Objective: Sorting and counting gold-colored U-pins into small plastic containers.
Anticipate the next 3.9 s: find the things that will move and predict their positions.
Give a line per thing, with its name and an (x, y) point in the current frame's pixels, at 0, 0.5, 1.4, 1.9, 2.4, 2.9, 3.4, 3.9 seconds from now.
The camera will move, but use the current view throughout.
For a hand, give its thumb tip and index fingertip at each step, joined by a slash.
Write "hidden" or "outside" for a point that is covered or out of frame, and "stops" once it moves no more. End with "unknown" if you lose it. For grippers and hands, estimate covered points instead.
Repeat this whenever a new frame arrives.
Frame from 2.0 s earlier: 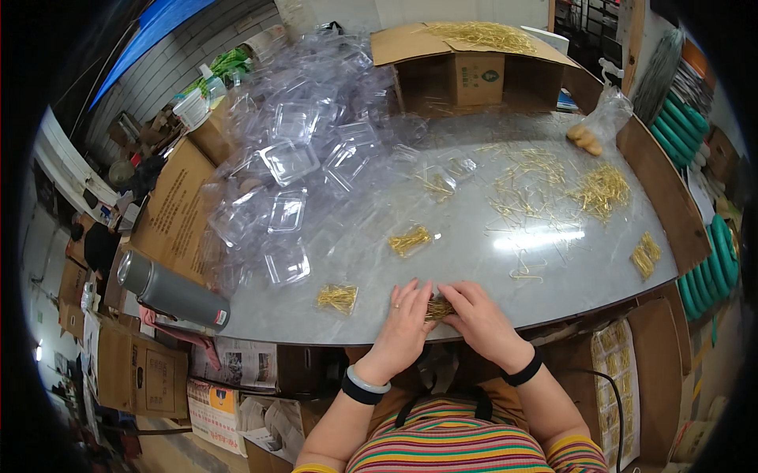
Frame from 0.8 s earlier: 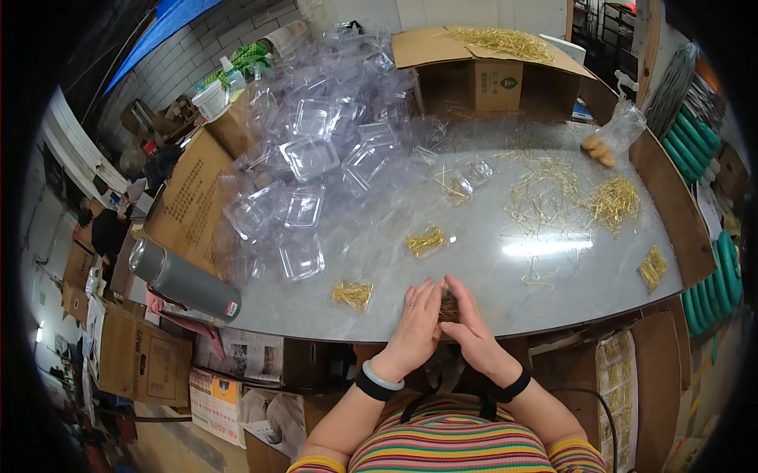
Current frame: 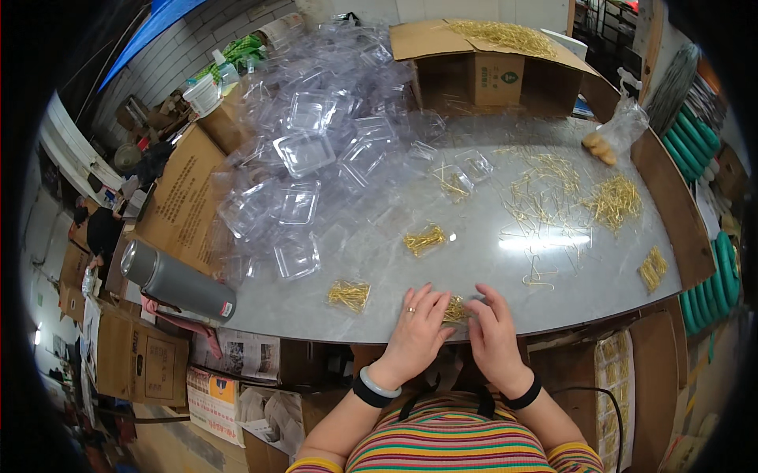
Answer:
small clear plastic container of gold pins: (424, 240) (424, 240) (424, 240) (424, 240) (424, 240) (420, 240) (433, 359) (450, 365)
small bundle of gold U-pins: (454, 309) (452, 312) (432, 315) (442, 308) (455, 303) (455, 301) (458, 305) (449, 347)
left hand: (447, 328)/(449, 294) (447, 325)/(445, 289) (423, 332)/(416, 295) (437, 321)/(429, 293) (413, 290)/(407, 278) (403, 248)/(399, 252) (405, 363)/(406, 365) (431, 366)/(432, 369)
right hand: (469, 327)/(466, 308) (462, 332)/(453, 291) (460, 331)/(444, 306) (465, 324)/(455, 301) (483, 317)/(465, 296) (482, 314)/(467, 290) (488, 317)/(470, 297) (482, 349)/(457, 334)

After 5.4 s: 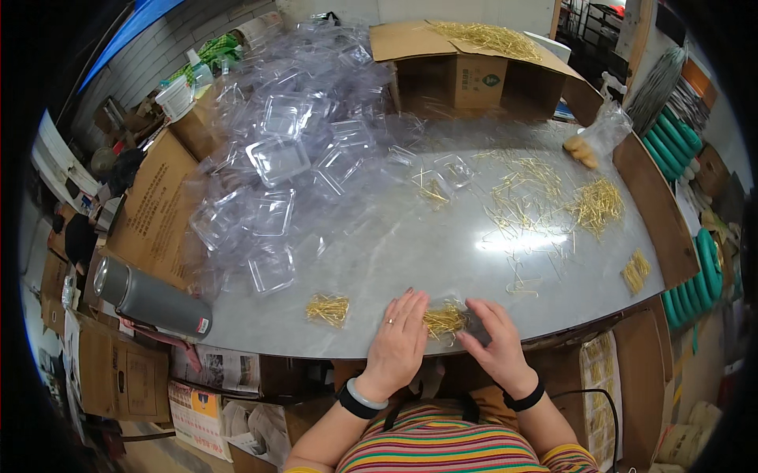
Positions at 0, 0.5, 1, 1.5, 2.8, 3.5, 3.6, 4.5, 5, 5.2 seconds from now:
small clear plastic container of gold pins: (444, 322) (444, 317) (443, 318) (443, 313) (441, 318) (442, 318) (437, 319) (423, 322) (436, 325) (455, 313)
left hand: (425, 329)/(425, 297) (434, 335)/(437, 301) (432, 327)/(436, 300) (434, 331)/(434, 302) (431, 331)/(431, 300) (430, 326)/(427, 293) (430, 328)/(425, 291) (429, 353)/(415, 320) (436, 345)/(426, 304) (447, 340)/(442, 298)
right hand: (462, 333)/(469, 301) (469, 321)/(467, 304) (452, 332)/(456, 308) (459, 330)/(466, 305) (446, 335)/(459, 303) (444, 320)/(450, 290) (441, 323)/(446, 293) (424, 336)/(431, 300) (438, 339)/(441, 302) (471, 331)/(491, 280)

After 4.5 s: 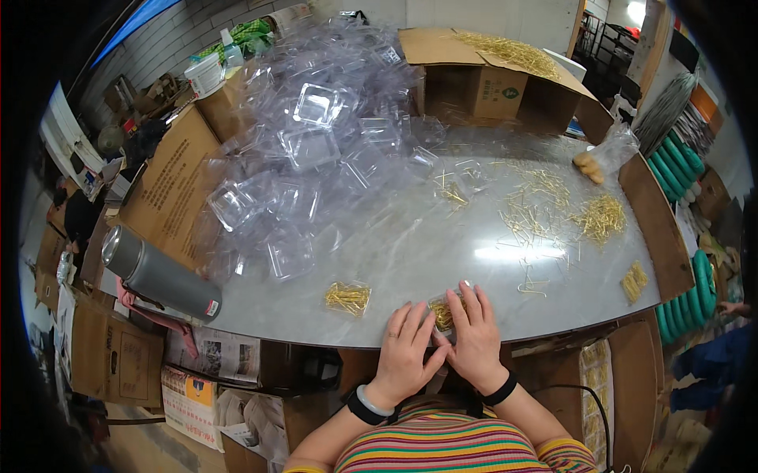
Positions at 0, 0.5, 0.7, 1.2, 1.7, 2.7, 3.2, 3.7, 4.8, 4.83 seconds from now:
small clear plastic container of gold pins: (442, 315) (456, 317) (474, 307) (470, 313) (458, 325) (613, 301) (627, 288) stops
loose gold U-pins: (533, 214) (533, 214) (533, 214) (533, 214) (533, 214) (533, 214) (533, 214) (505, 228) (473, 296) (473, 296)
left hand: (442, 347)/(431, 314) (450, 340)/(443, 299) (460, 335)/(458, 294) (450, 338)/(450, 302) (438, 340)/(442, 301) (443, 344)/(419, 290) (441, 337)/(426, 298) (463, 328)/(446, 287) (447, 333)/(437, 292) (446, 334)/(437, 293)
right hand: (437, 331)/(446, 296) (450, 334)/(456, 298) (483, 327)/(505, 280) (549, 260)/(551, 239) (439, 346)/(451, 298) (604, 315)/(617, 298) (575, 278)/(595, 252) (490, 271)/(492, 234) (512, 288)/(516, 263) (523, 281)/(529, 257)

